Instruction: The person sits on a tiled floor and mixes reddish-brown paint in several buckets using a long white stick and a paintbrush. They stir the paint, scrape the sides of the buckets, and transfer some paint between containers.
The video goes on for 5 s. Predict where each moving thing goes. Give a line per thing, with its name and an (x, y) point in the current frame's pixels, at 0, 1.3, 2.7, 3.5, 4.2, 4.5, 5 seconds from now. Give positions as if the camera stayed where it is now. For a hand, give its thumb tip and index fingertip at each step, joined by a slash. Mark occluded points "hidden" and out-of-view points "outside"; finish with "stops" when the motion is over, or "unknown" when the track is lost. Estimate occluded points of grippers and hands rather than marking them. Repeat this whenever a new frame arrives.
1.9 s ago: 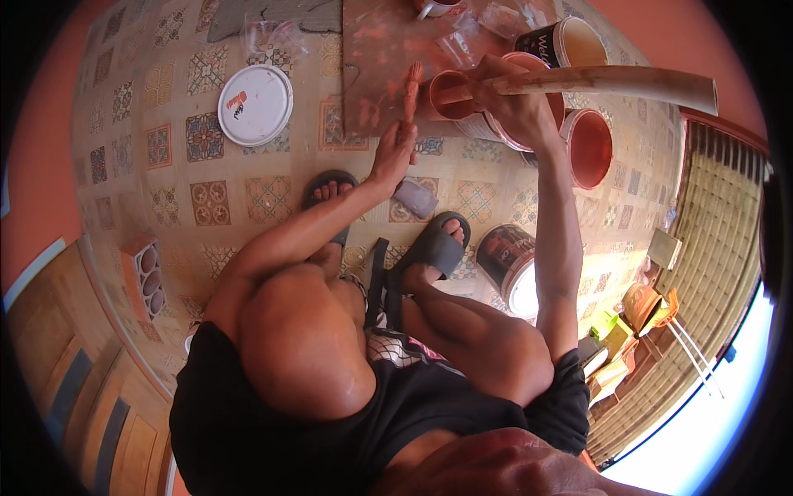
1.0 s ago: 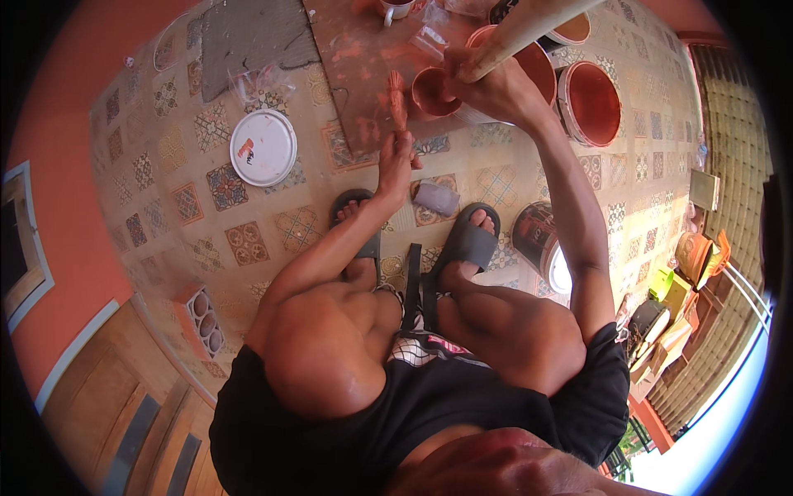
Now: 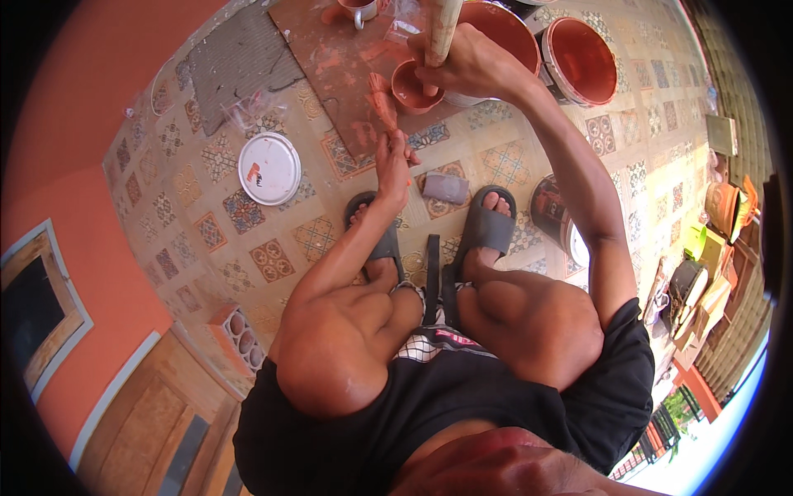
long white stirring pipe: (441, 32) (444, 33) (454, 31) (458, 31) (555, 38) (562, 54) (616, 46)
right hand: (425, 69)/(429, 63) (420, 67)/(420, 60) (417, 67)/(424, 65) (424, 67)/(428, 59) (527, 30)/(531, 40) (511, 53)/(515, 54) (615, 34)/(609, 37)

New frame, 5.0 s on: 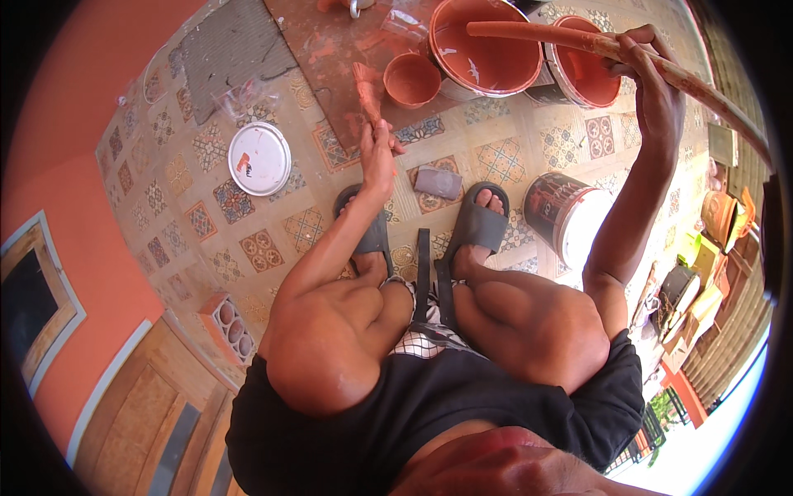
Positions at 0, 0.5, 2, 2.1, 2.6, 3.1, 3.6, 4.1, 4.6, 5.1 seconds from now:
long white stirring pipe: (626, 52) (580, 70) (608, 102) stops
wide paintbrush: (368, 98) (354, 93) (479, 60) (482, 58) (614, 85) hidden hidden outside hidden outside
small paint-coated cup: (411, 79) (411, 79) (388, 100) (387, 103) (398, 140) hidden hidden hidden hidden hidden
left hand: (380, 121)/(390, 127) (364, 119)/(379, 125) (412, 115)/(379, 91) (412, 118)/(383, 97) (418, 175)/(387, 92) unknown
right hand: (624, 39)/(618, 41) (564, 77)/(578, 72) (478, 135)/(477, 133) (481, 134)/(479, 129) (599, 254)/(579, 238) unknown

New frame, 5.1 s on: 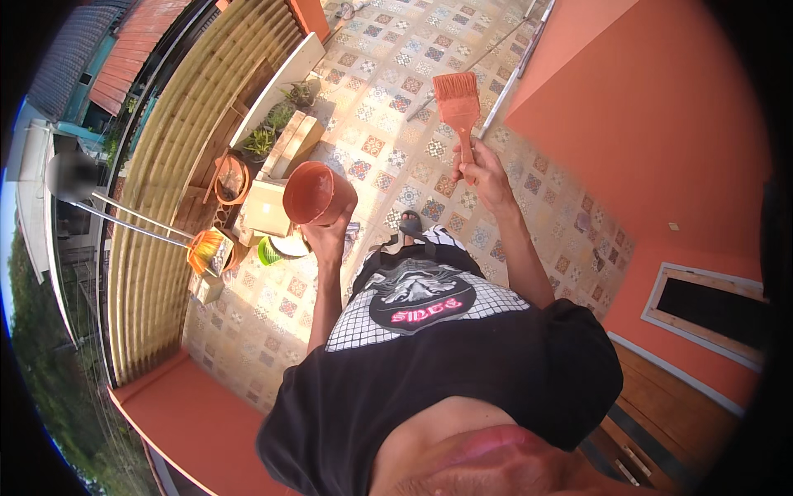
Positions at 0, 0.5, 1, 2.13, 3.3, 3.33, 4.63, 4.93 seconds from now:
wide paintbrush: (460, 112) (383, 4) (264, 85) (303, 442) (323, 424) (323, 425) (320, 433) (338, 415)
small paint-coated cup: (317, 193) (298, 77) (297, 164) (390, 479) (376, 459) stops
left hand: (353, 206)/(315, 187) (328, 79)/(302, 74) (323, 143)/(283, 171) (376, 469)/(387, 480) (363, 456)/(376, 458) (363, 454)/(376, 456) (363, 447)/(375, 452) (361, 448)/(372, 452)
right hand: (462, 166)/(454, 147) (395, 20)/(388, 41) (287, 76)/(307, 94) (300, 436)/(302, 428) (319, 425)/(317, 423) (319, 426)/(317, 424) (317, 430)/(318, 432) (332, 413)/(334, 414)

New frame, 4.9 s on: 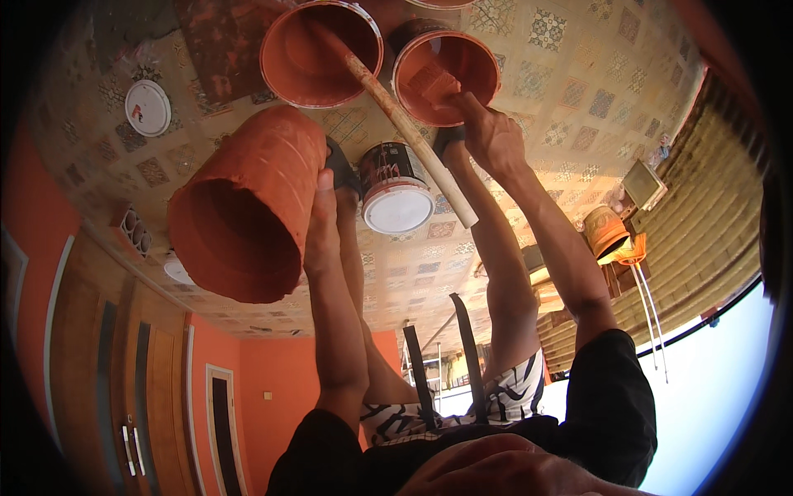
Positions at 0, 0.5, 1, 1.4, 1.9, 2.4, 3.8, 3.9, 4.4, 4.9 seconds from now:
wide paintbrush: (437, 87) (433, 72) (434, 63) (439, 60) (433, 67) (438, 67) (426, 41) (426, 42) (445, 42) (430, 40)
small paint-coated cup: (248, 205) (283, 207) (293, 215) (296, 214) (295, 220) (311, 228) (259, 95) (257, 85) (255, 99) (257, 102)
left hand: (324, 168)/(246, 158) (342, 172)/(255, 159) (351, 177)/(258, 161) (356, 177)/(266, 160) (349, 182)/(263, 167) (359, 181)/(267, 164) (278, 61)/(225, 74) (277, 56)/(225, 68) (280, 62)/(225, 72) (289, 99)/(267, 96)
right hand: (470, 115)/(456, 95) (438, 78)/(441, 70) (447, 72)/(452, 67) (448, 66)/(455, 67) (440, 78)/(446, 74) (449, 67)/(453, 65) (442, 53)/(443, 51) (447, 60)/(447, 57) (465, 58)/(471, 51) (445, 52)/(448, 51)

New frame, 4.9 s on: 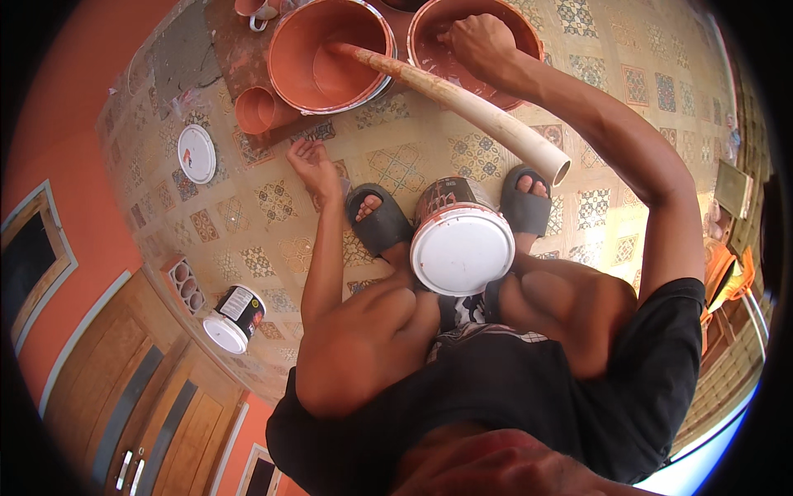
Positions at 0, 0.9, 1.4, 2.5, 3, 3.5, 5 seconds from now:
wide paintbrush: (441, 41) (524, 73) (544, 99) (550, 100) (563, 149) (537, 127) (539, 122)
paint bucket with reddish-brown interior: (473, 52) (531, 82) (555, 99) (554, 99) (568, 145) (561, 135) (560, 135)
left hand: (322, 140)/(300, 138) (500, 103)/(489, 48) (527, 102)/(540, 55) (527, 91)/(538, 49) (540, 118)/(553, 85) (528, 104)/(538, 75) (530, 104)/(535, 78)
right hand: (462, 48)/(466, 49) (532, 80)/(539, 77) (555, 112)/(555, 109) (570, 115)/(564, 105) (569, 163)/(583, 163) (555, 137)/(558, 130) (555, 126)/(556, 116)

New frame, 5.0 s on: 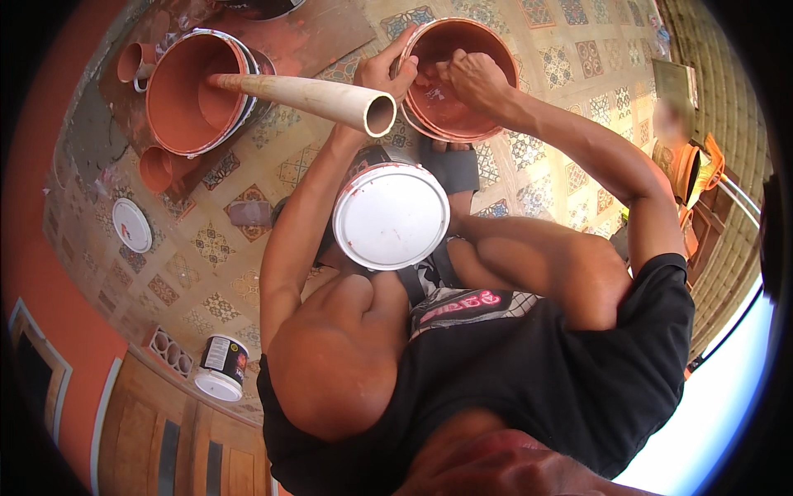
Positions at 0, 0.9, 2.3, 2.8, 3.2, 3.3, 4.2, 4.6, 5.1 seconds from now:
wide paintbrush: (434, 77) (491, 97) (514, 110) (509, 123) (500, 120) (507, 123) (501, 127) (498, 129) hidden
paint bucket with reddish-brown interior: (455, 81) (462, 97) (480, 115) (483, 123) (486, 125) (482, 124) (486, 135) (486, 125) (487, 141)
left hand: (411, 61)/(410, 33) (469, 71)/(481, 41) (479, 75)/(494, 54) (489, 75)/(501, 64) (492, 79)/(502, 68) (490, 75)/(504, 64) (505, 90)/(516, 82) (492, 78)/(504, 65) (504, 89)/(514, 81)
right hand: (451, 74)/(450, 64) (508, 90)/(506, 86) (538, 114)/(523, 98) (532, 139)/(517, 127) (522, 122)/(510, 117) (522, 119)/(516, 117) (529, 142)/(531, 140) (522, 127)/(504, 114) (530, 133)/(524, 132)

